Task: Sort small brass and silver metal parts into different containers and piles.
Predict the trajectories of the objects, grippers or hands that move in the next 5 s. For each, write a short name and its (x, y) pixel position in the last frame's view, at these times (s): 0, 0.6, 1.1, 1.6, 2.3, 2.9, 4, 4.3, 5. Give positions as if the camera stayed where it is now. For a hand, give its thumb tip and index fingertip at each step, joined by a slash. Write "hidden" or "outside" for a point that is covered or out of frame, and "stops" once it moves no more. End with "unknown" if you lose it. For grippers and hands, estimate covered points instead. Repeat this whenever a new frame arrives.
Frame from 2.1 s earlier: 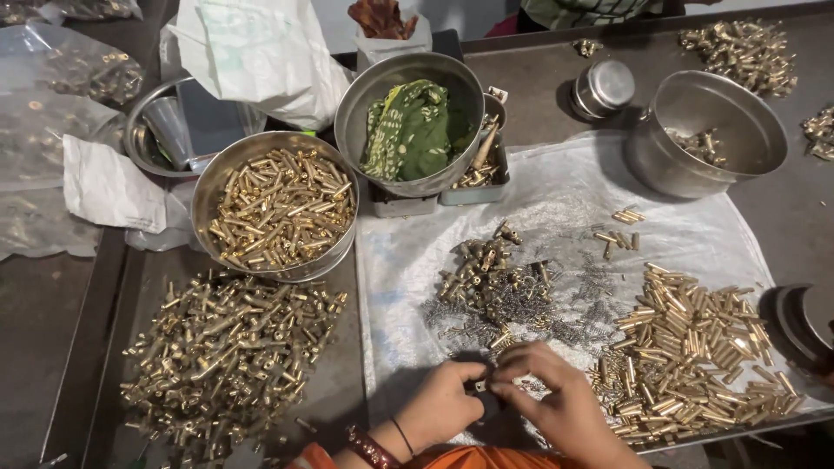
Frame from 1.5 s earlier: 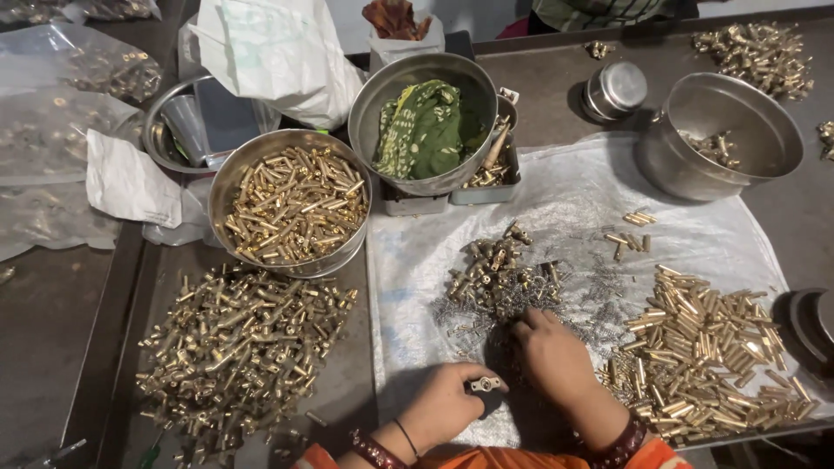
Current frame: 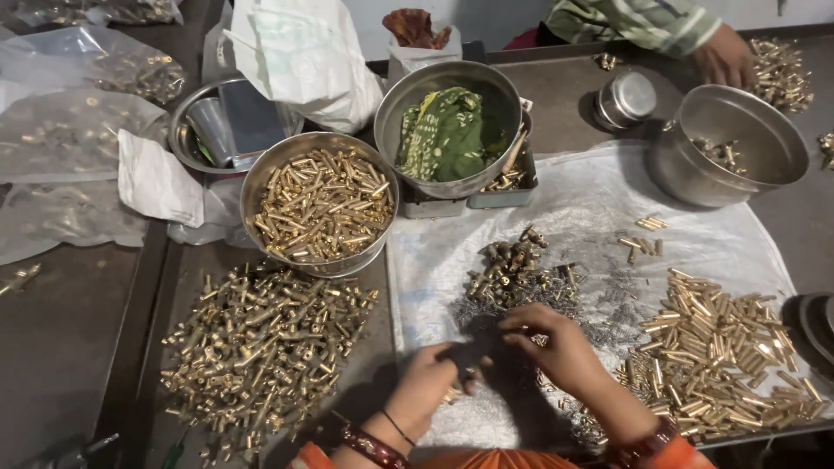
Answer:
brass fitting: (467, 374) (436, 362) (443, 376) hidden hidden hidden hidden hidden hidden
brass fitting: hidden hidden hidden hidden (488, 338) (496, 386) (488, 327) (503, 349) (519, 378)
left hand: (468, 356)/(483, 361) (437, 329)/(455, 351) (438, 349)/(458, 351) (330, 335)/(330, 328) (485, 370)/(505, 342) (493, 410)/(505, 402) (489, 353)/(507, 336) (502, 373)/(524, 354) (521, 397)/(525, 392)
right hand: (511, 341)/(503, 326) (480, 343)/(472, 329) (466, 370)/(464, 353) (551, 310)/(554, 304) (551, 342)/(546, 324) (547, 364)/(560, 347) (564, 310)/(572, 291) (568, 324)/(560, 310) (540, 356)/(533, 347)

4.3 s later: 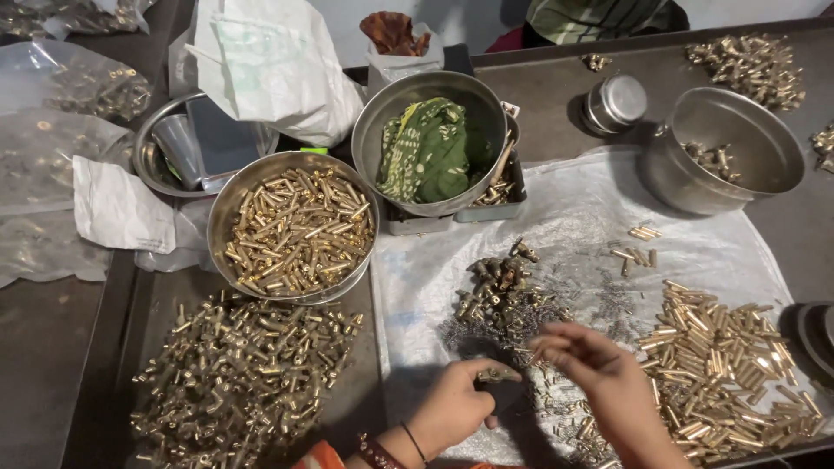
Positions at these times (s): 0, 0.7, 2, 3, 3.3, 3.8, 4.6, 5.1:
brass fitting: (493, 374) (508, 409) (477, 394) hidden hidden hidden hidden hidden
brass fitting: hidden hidden hidden hidden hidden hidden (443, 362) (471, 394)
left hand: (492, 400)/(515, 379) (510, 429)/(515, 422) (480, 363)/(494, 405) (476, 384)/(486, 401) (491, 379)/(486, 419) (494, 408)/(511, 402) (450, 378)/(462, 366) (477, 414)/(493, 402)
right hand: (559, 347)/(551, 331) (530, 386)/(522, 375) (538, 371)/(534, 355) (502, 418)/(500, 393) (533, 311)/(542, 302) (537, 316)/(547, 297) (492, 374)/(488, 358) (487, 395)/(493, 384)

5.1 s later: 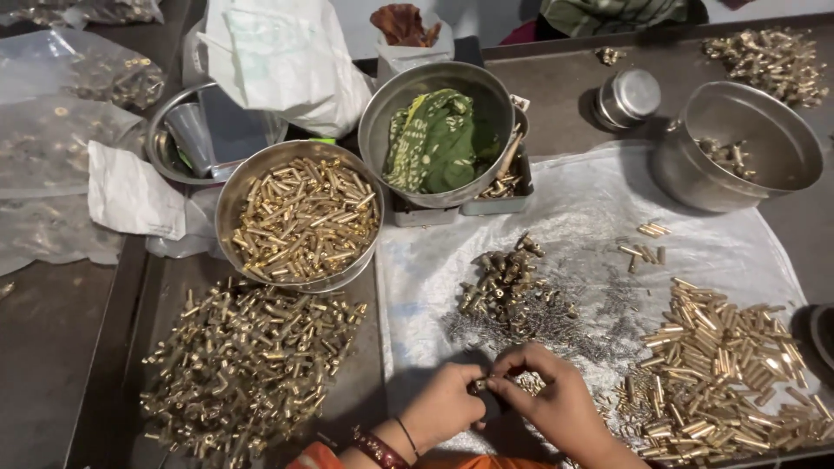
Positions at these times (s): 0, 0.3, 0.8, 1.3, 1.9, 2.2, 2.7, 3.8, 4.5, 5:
brass fitting: (478, 386) (484, 382) (489, 391) (506, 414) (482, 400) (468, 391) (472, 385) hidden hidden hidden
brass fitting: hidden hidden hidden hidden hidden hidden hidden (545, 274) (462, 348) (470, 373)
left hand: (484, 405)/(500, 394) (490, 406)/(509, 397) (491, 414)/(512, 402) (504, 438)/(522, 429) (488, 367)/(494, 409) (471, 359)/(488, 393) (461, 366)/(478, 377) (498, 381)/(495, 407) (464, 364)/(472, 353) (476, 393)/(491, 376)
right hand: (494, 386)/(500, 375) (604, 373)/(610, 362) (587, 391)/(588, 373) (521, 402)/(525, 398) (552, 360)/(544, 343) (539, 358)/(539, 344) (490, 400)/(493, 389) (539, 281)/(551, 272) (488, 363)/(487, 342) (518, 371)/(516, 339)

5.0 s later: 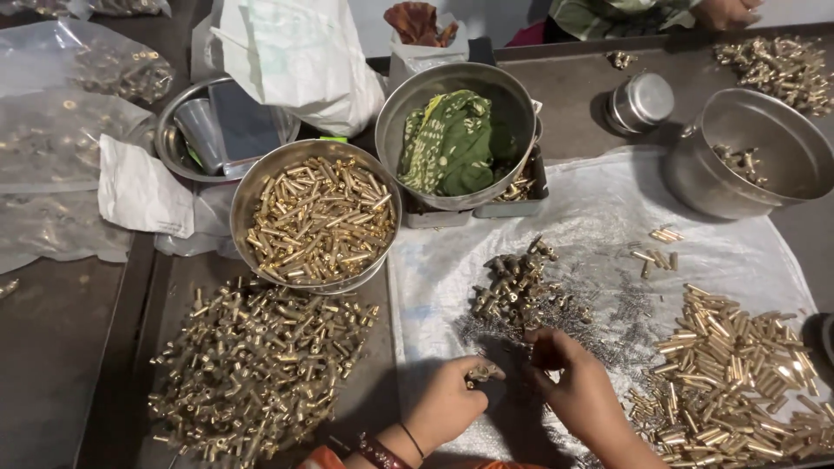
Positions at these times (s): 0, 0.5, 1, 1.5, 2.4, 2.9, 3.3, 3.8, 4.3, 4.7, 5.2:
brass fitting: (480, 374) (481, 386) (483, 387) (483, 383) (287, 327) (507, 384) (502, 388) (459, 366) (462, 375) (464, 387) hidden
left hand: (485, 394)/(501, 377) (485, 404)/(496, 390) (492, 403)/(492, 385) (487, 402)/(502, 386) (280, 347)/(276, 310) (509, 409)/(526, 394) (494, 417)/(508, 406) (453, 335)/(471, 369) (450, 360)/(472, 382) (452, 370)/(470, 379) (472, 361)/(477, 394)
right hand: (529, 372)/(527, 341) (500, 361)/(497, 343) (508, 369)/(512, 349) (501, 388)/(503, 375) (690, 324)/(689, 321) (547, 368)/(539, 349) (524, 388)/(519, 371) (496, 358)/(488, 341) (489, 360)/(489, 351) (486, 382)/(486, 367) (590, 319)/(588, 305)

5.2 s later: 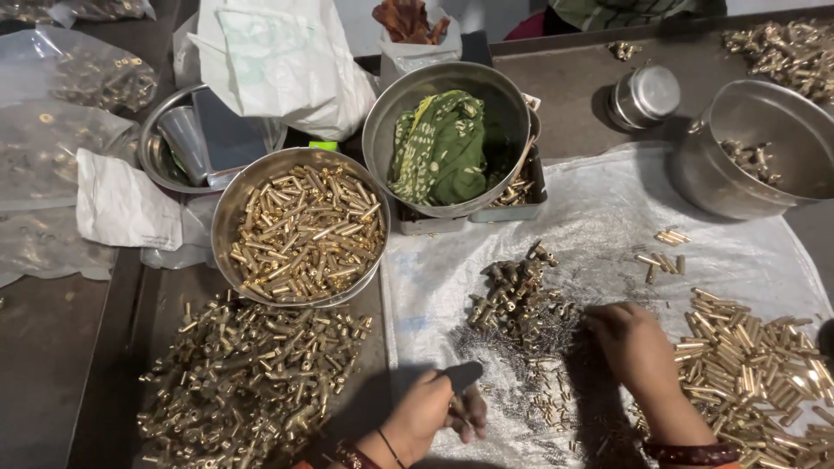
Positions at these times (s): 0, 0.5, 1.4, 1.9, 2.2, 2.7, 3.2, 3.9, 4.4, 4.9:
brass fitting: hidden (503, 364) (481, 390) (502, 390) (493, 390) (499, 390) (507, 416) (450, 392) (449, 390) (459, 401)
left hand: (470, 369)/(475, 403) (483, 380)/(496, 367) (478, 413)/(493, 398) (501, 414)/(523, 398) (505, 413)/(517, 398) (500, 414)/(522, 400) (496, 443)/(515, 432) (444, 373)/(467, 389) (447, 354)/(465, 389) (446, 377)/(467, 385)
right hand: (594, 323)/(592, 309) (519, 363)/(518, 338) (506, 386)/(504, 376) (589, 344)/(590, 326) (671, 276)/(677, 274) (600, 328)/(590, 311) (528, 411)/(523, 396) (501, 359)/(490, 347) (493, 368)/(489, 351) (474, 406)/(475, 397)

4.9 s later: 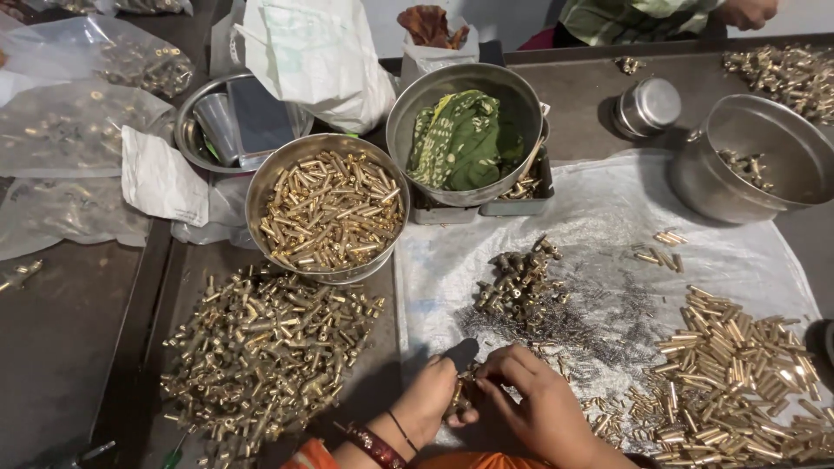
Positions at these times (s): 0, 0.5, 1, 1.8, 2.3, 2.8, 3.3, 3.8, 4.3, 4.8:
brass fitting: hidden hidden hidden hidden (500, 339) (475, 357) (478, 386) (476, 384) (477, 386) (484, 378)
left hand: (455, 363)/(475, 372) (478, 345)/(503, 387) (486, 359)/(479, 399) (486, 368)/(490, 378) (472, 371)/(483, 329) (473, 376)/(488, 363) (484, 406)/(496, 385) (489, 399)/(496, 396) (493, 403)/(497, 392) (491, 396)/(507, 386)
right hand: (485, 387)/(487, 378) (526, 344)/(523, 338) (537, 344)/(535, 321) (527, 315)/(532, 294) (513, 341)/(515, 329) (499, 371)/(499, 353) (504, 393)/(506, 381) (693, 278)/(696, 271) (642, 266)/(648, 257) (698, 349)/(712, 327)

